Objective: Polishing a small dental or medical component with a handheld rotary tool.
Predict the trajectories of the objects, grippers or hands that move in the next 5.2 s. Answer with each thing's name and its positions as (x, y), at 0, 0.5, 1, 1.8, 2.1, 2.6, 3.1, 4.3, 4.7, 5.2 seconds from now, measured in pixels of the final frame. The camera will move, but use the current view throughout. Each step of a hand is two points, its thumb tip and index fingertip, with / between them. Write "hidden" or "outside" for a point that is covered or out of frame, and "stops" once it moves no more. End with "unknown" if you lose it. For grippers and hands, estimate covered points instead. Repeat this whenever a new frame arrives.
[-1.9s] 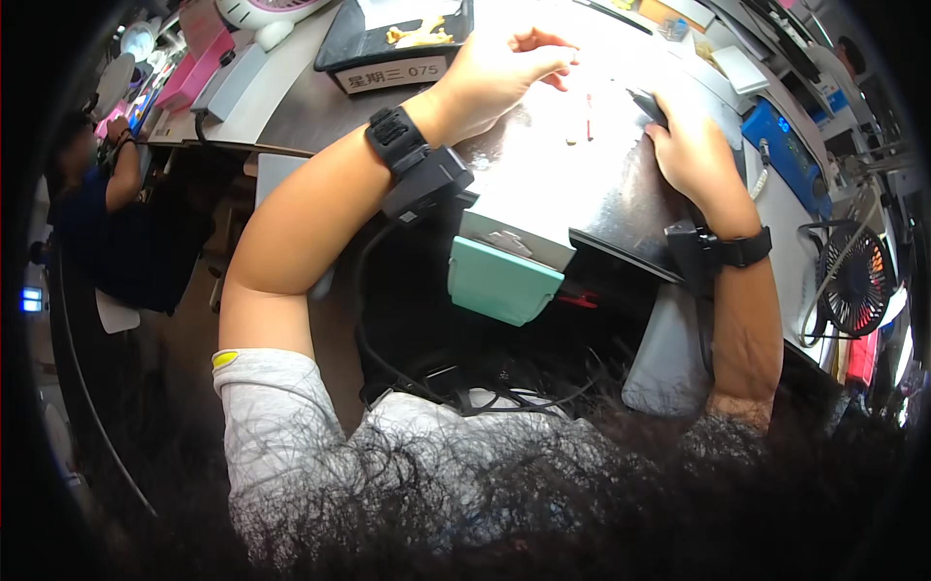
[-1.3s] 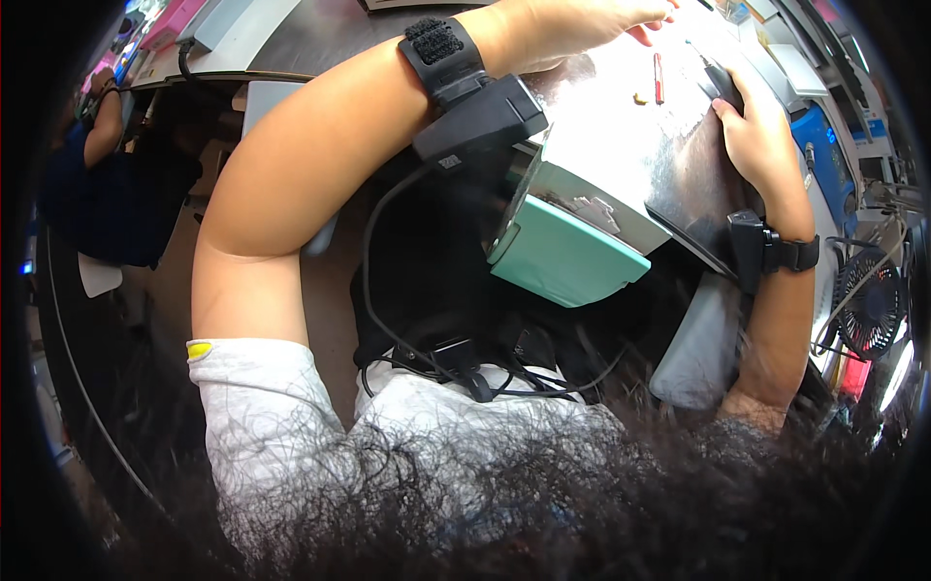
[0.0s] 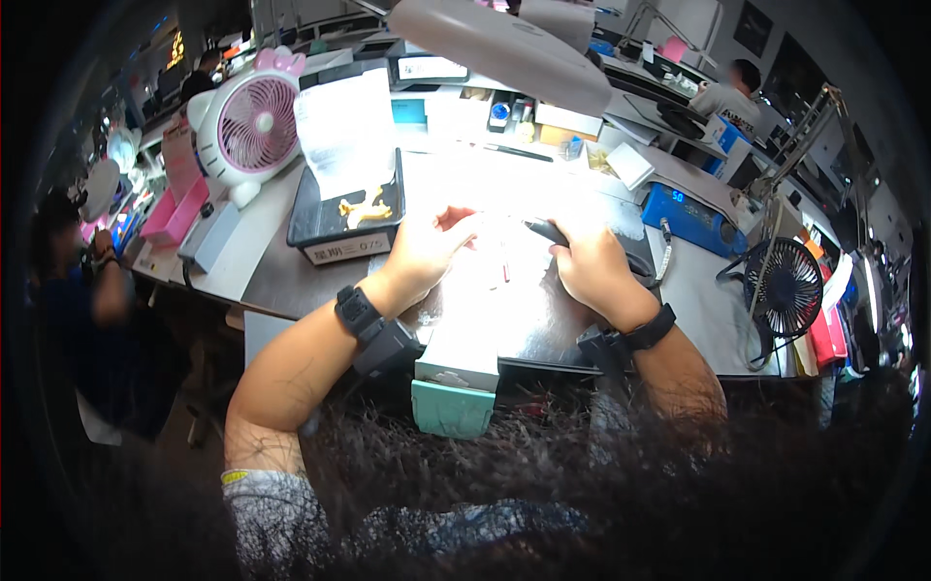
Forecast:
black rotary handpiece: (567, 238) (564, 232) (560, 240) (564, 249) (563, 250) (563, 253) (563, 252) (570, 263) stops
small white dental crown: hidden (490, 228) (485, 233) (491, 239) (491, 240) (490, 244) (490, 245) (496, 254) stops
left hand: (478, 221)/(481, 215) (486, 235)/(490, 228) (483, 236)/(488, 226) (482, 243)/(491, 230) (482, 243)/(486, 233) (480, 247)/(486, 235) (480, 248)/(487, 235) (490, 255)/(502, 244) stops
right hand: (556, 251)/(552, 224) (555, 259)/(530, 238) (542, 253)/(525, 223) (547, 258)/(530, 220) (549, 258)/(531, 224) (544, 261)/(527, 225) (545, 260)/(525, 230) (531, 270)/(528, 232) (523, 280)/(531, 250) (526, 277)/(539, 250)

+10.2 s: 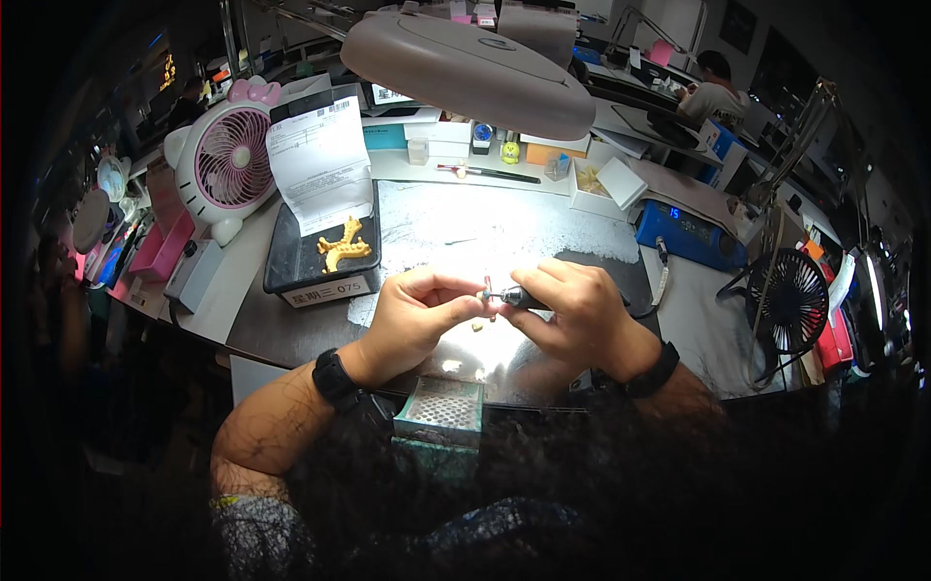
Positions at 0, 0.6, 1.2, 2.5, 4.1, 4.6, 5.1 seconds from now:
black rotary handpiece: (560, 301) (561, 300) (561, 300) (569, 284) (601, 299) stops
small tan tooth die: (477, 327) (477, 327) (477, 327) (477, 327) (489, 292) stops

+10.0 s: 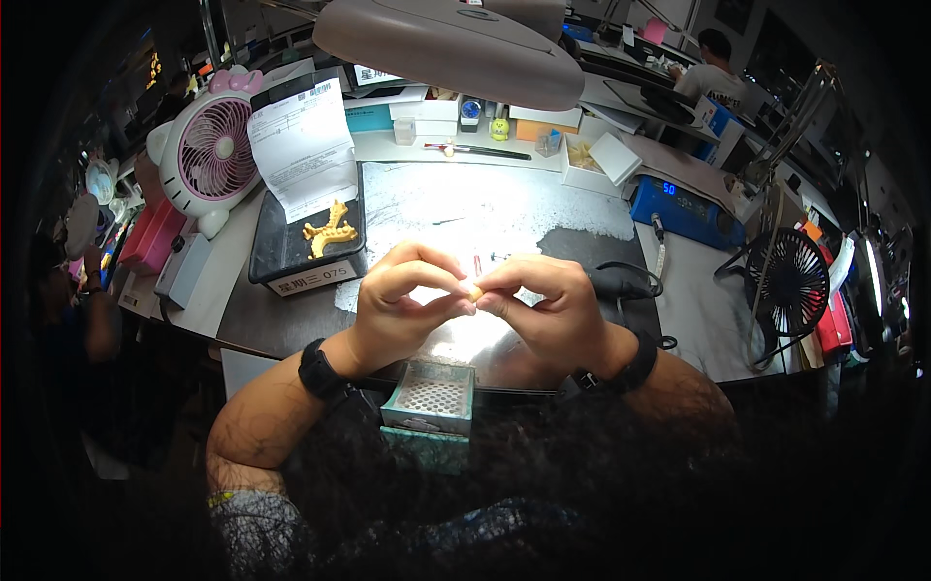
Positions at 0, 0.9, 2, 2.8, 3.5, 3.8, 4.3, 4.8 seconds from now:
small white dental crown: (473, 295) (471, 296) (471, 294) (470, 295) (470, 292) (472, 288) (461, 266) (459, 261)
small tan tooth die: (477, 293) (476, 295) (476, 294) (475, 295) (478, 292) (478, 289) (480, 281) (467, 324)
left hand: (473, 310)/(467, 292) (473, 312)/(460, 293) (472, 308)/(463, 287) (471, 309)/(460, 288) (471, 303)/(464, 287) (468, 297)/(465, 287) (456, 278)/(455, 265) (456, 272)/(454, 259)

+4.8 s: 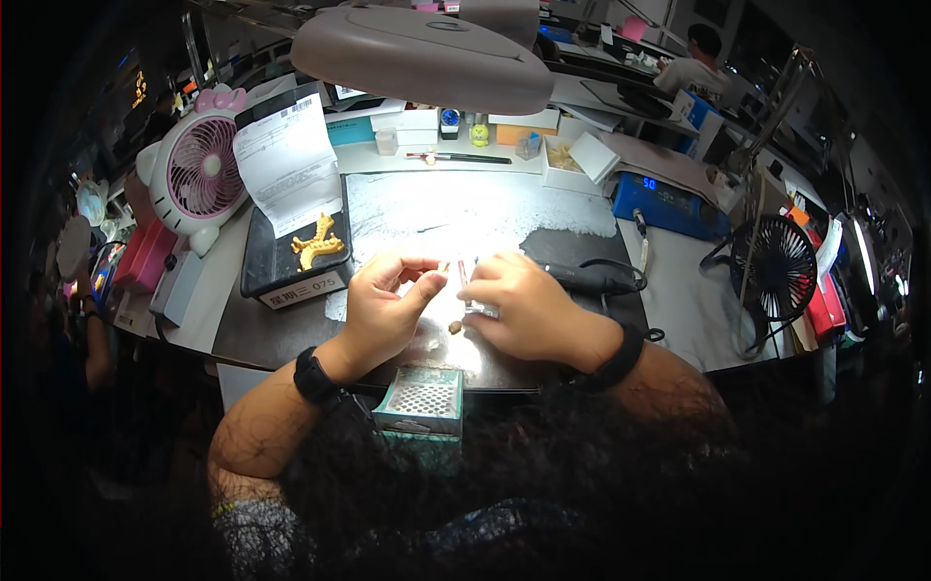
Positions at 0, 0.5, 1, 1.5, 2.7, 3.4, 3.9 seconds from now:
black rotary handpiece: (567, 276) (556, 271) (521, 266) (522, 274) (523, 287) stops
small white dental crown: (442, 267) (446, 268) (442, 268) (446, 272) (454, 285) stops
left hand: (439, 278)/(437, 266) (441, 279)/(441, 269) (436, 278)/(440, 266) (443, 281)/(448, 265) (448, 297)/(456, 279) stops
right hand: (472, 319)/(469, 298) (520, 280)/(521, 258) (487, 275)/(491, 242) (485, 280)/(471, 245) (479, 295)/(476, 264) stops

